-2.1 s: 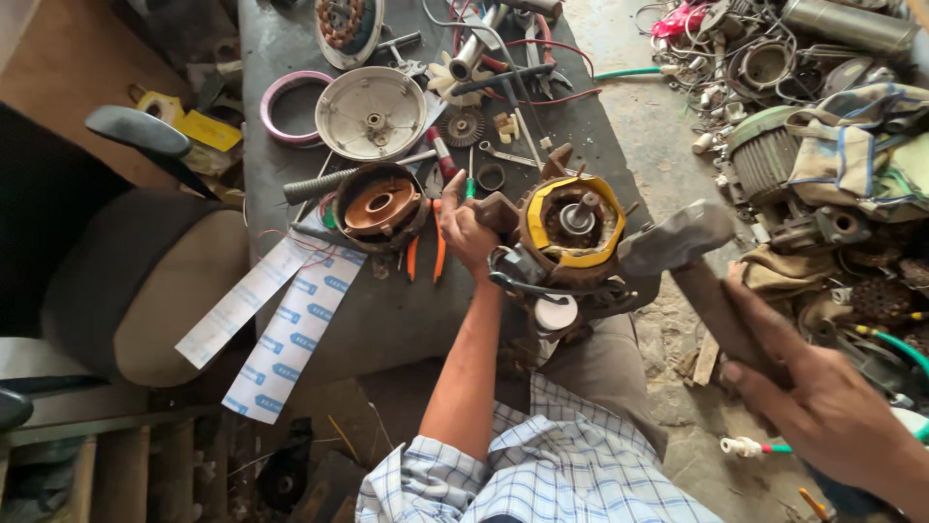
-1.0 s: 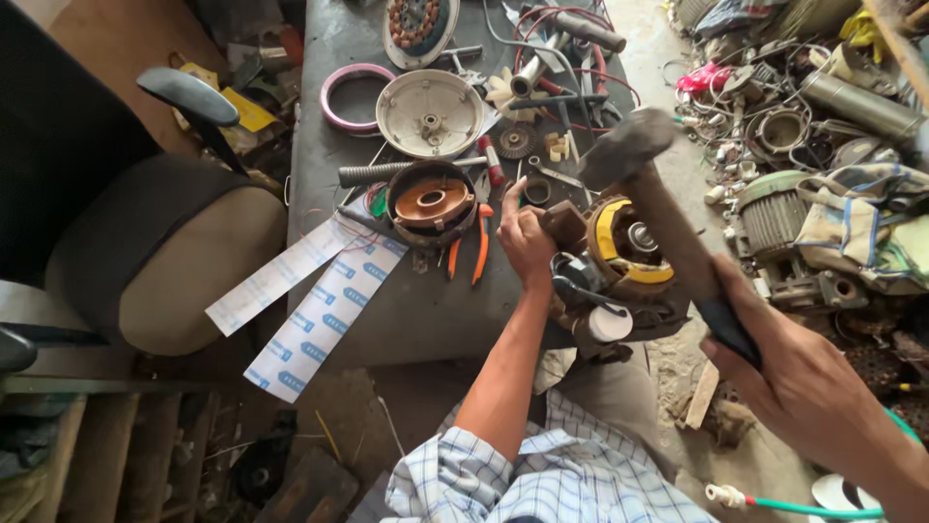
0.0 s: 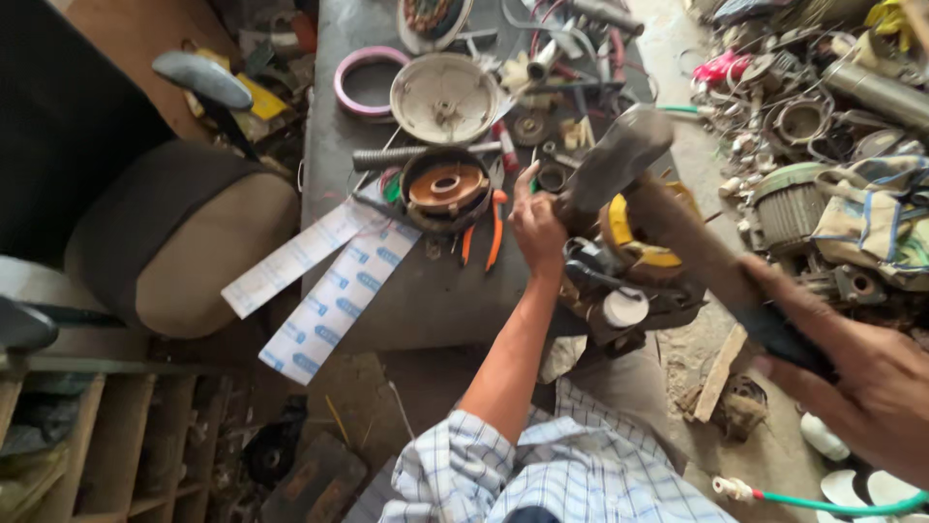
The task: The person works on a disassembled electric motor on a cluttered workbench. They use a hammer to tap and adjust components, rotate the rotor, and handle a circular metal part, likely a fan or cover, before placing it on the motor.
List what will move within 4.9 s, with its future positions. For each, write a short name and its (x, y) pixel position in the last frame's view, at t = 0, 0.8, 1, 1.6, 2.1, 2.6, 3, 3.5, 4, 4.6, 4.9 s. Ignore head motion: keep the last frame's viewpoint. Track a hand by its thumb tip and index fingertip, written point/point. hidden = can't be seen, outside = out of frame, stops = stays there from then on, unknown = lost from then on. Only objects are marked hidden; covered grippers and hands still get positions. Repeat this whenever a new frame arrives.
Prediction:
hammer with black-taped wooden handle: (688, 244) (783, 338) (817, 337) (789, 370) (779, 291) (695, 281) (708, 290) stops
rusty pump motor with yellow insulation: (636, 259) (641, 255) (637, 250) (632, 255) (619, 254) (615, 248) (649, 256) (640, 231) (620, 219) (619, 205) (635, 207)
left hand: (538, 200)/(536, 165) (539, 204)/(539, 168) (536, 203)/(539, 170) (535, 205)/(539, 178) (529, 204)/(535, 176) (528, 201)/(534, 176) (623, 241)/(596, 180) (643, 200)/(603, 120) (597, 144)/(562, 99) (579, 136)/(541, 102) (605, 146)/(555, 99)
right hand: (748, 362)/(747, 263) (832, 466)/(861, 389) (849, 473)/(885, 394) (821, 475)/(859, 401) (809, 376)/(833, 317) (707, 310)/(730, 265) (682, 310)/(710, 265) (670, 268)/(696, 216) (702, 232)/(692, 198) (694, 232)/(697, 200) (689, 251)/(706, 215)

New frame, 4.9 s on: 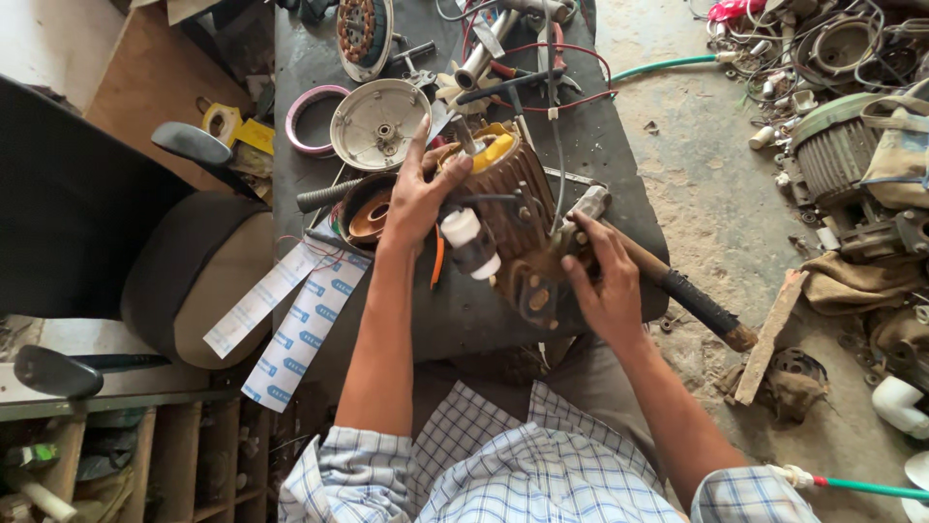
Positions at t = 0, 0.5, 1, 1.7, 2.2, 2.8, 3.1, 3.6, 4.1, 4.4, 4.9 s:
rusty pump motor with yellow insulation: (511, 215) (505, 232) (487, 246) (456, 263) (446, 275) (449, 283) (460, 282) (458, 279) (450, 267) (438, 277) (438, 280)
left hand: (466, 161)/(428, 117) (484, 231)/(417, 154) (481, 261)/(391, 192) (434, 310)/(346, 299) (416, 332)/(360, 320) (374, 328)/(352, 303) (380, 329)/(356, 284) (378, 327)/(358, 276) (442, 294)/(393, 250) (417, 295)/(388, 265) (425, 297)/(389, 266)
right hand: (568, 254)/(580, 214) (554, 283)/(581, 232) (552, 280)/(571, 222) (495, 256)/(489, 196) (478, 265)/(457, 204) (485, 237)/(474, 174) (533, 239)/(525, 187) (547, 251)/(519, 195) (541, 236)/(491, 201) (503, 230)/(460, 217) (498, 231)/(466, 218)

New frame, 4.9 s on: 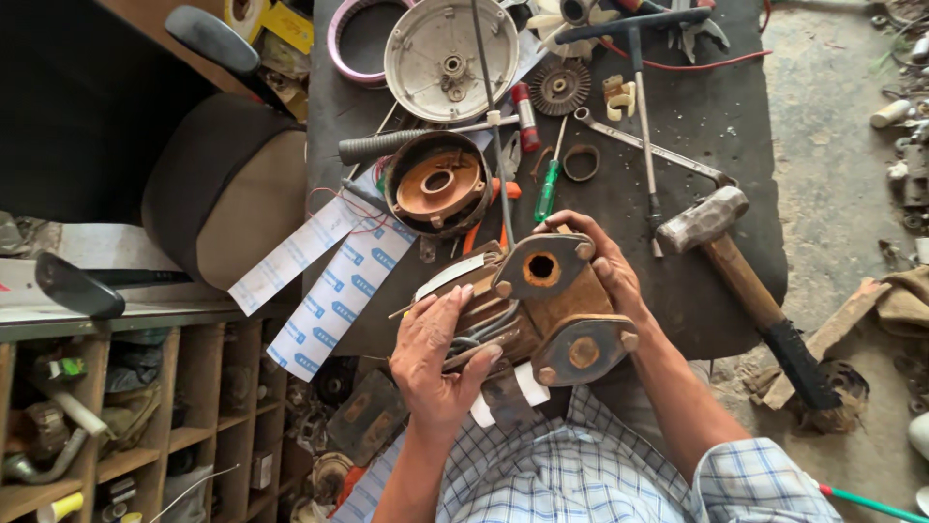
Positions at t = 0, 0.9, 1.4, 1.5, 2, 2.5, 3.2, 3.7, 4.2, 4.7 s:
rusty pump motor with yellow insulation: (515, 312) (509, 314) (514, 323) (511, 325) (519, 338) (588, 335) (612, 308) (593, 308) (591, 310) (596, 303)
left hand: (500, 341)/(459, 289) (501, 342)/(457, 286) (511, 360)/(472, 296) (511, 358)/(472, 297) (518, 370)/(476, 304) (607, 364)/(581, 278) (623, 328)/(606, 262) (577, 362)/(596, 238) (519, 354)/(521, 240) (490, 301)/(492, 237)
right hand: (606, 266)/(554, 220) (604, 269)/(555, 219) (605, 269)/(551, 219) (607, 269)/(553, 219) (631, 291)/(585, 243) (734, 293)/(679, 253) (742, 217)/(661, 207) (710, 293)/(677, 255) (682, 334)/(674, 286) (686, 320)/(683, 294)

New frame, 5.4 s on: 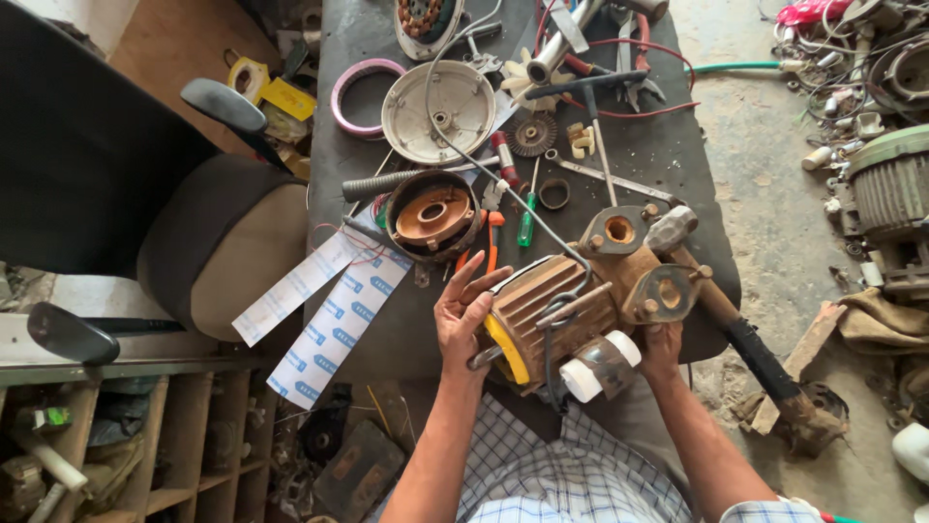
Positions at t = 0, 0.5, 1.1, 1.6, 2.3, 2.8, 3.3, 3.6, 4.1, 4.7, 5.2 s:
rusty pump motor with yellow insulation: (575, 305) (562, 306) (568, 308) (565, 307) (565, 302) (593, 278) (624, 279) (602, 281) (546, 309) (620, 314) (621, 306)
left hand: (488, 298)/(479, 256) (485, 300)/(479, 252) (446, 314)/(453, 277) (470, 346)/(486, 318) (453, 320)/(524, 295) (488, 311)/(562, 297) (529, 297)/(586, 278) (517, 296)/(567, 277) (469, 324)/(513, 302) (550, 332)/(557, 305) (520, 344)/(508, 302)
right hand: (655, 321)/(642, 297) (641, 351)/(666, 297) (648, 372)/(704, 312) (572, 358)/(601, 280) (566, 304)/(578, 267) (631, 244)/(633, 222) (680, 238)/(676, 224) (662, 248)/(660, 232) (610, 257)/(603, 250) (679, 254)/(652, 260) (685, 246)/(660, 251)

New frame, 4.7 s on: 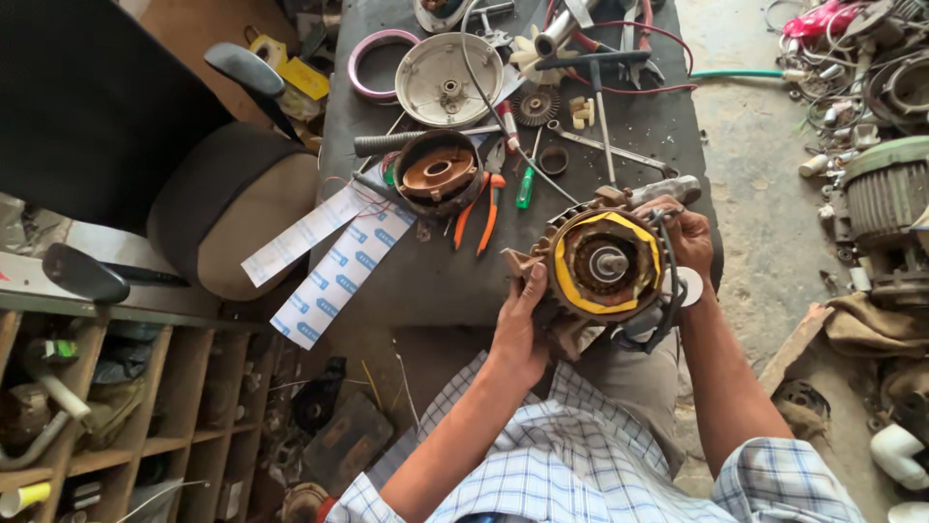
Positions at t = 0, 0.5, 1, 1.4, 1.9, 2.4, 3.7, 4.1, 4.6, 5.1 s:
rusty pump motor with yellow insulation: (607, 264) (609, 258) (618, 256) (621, 255) (618, 258) (583, 230) (582, 242) stops
left hand: (538, 267)/(548, 252) (509, 278)/(501, 251) (523, 271)/(507, 241) (523, 269)/(499, 226) (519, 269)/(488, 230) (482, 210)/(501, 191) (496, 202)/(478, 152) (496, 201)/(479, 153) (422, 213)/(384, 177) (442, 200)/(431, 145)
right hand: (667, 211)/(641, 219) (674, 205)/(650, 212) (675, 200)/(652, 205) (674, 203)/(652, 204) (674, 206)/(656, 200) (671, 194)/(653, 220) (661, 223)/(642, 214) (653, 295)/(682, 244) (618, 316)/(665, 264) (659, 347)/(696, 306)

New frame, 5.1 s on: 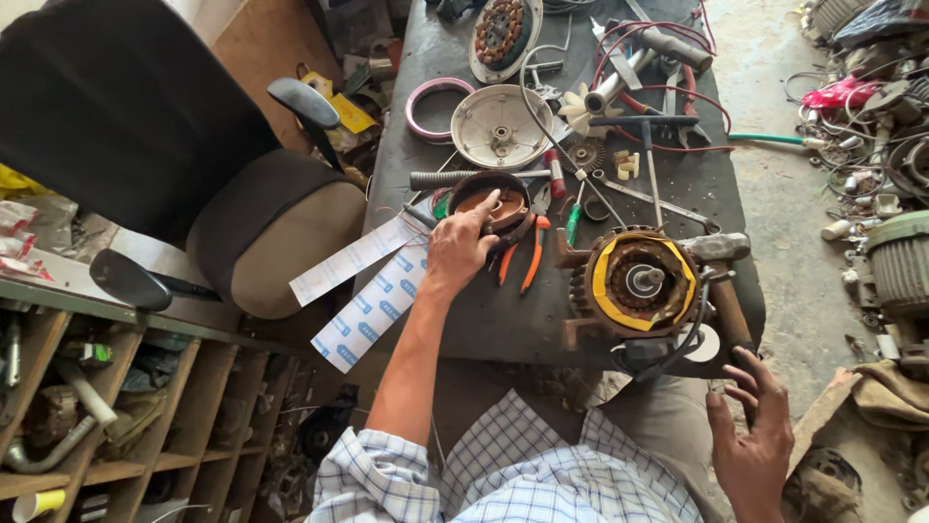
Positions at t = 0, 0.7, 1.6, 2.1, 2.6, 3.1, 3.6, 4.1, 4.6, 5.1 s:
round rusty grey-green motor end cover: (491, 208) (499, 213) (506, 240) (486, 238) (488, 239) (462, 232) (456, 286) (495, 321) (484, 361) (573, 405)
black vented fan cover: (491, 212) (502, 218) (504, 245) (501, 244) (504, 252) (494, 248) (484, 241) stops
left hand: (497, 238)/(493, 187) (505, 212)/(500, 169) (514, 275)/(511, 230) (491, 231)/(479, 194) (449, 215)/(432, 187) (399, 229)/(391, 209) (381, 289)/(384, 251) (414, 330)/(415, 278) (458, 351)/(433, 285) (577, 381)/(589, 294)
right hand: (712, 391)/(749, 352) (697, 401)/(703, 374) (489, 298)/(541, 248) (490, 288)/(536, 240) (484, 289)/(536, 241) (478, 294)/(532, 243) (489, 350)/(511, 288) (516, 357)/(515, 323) (526, 432)/(520, 395) (623, 447)/(625, 359)

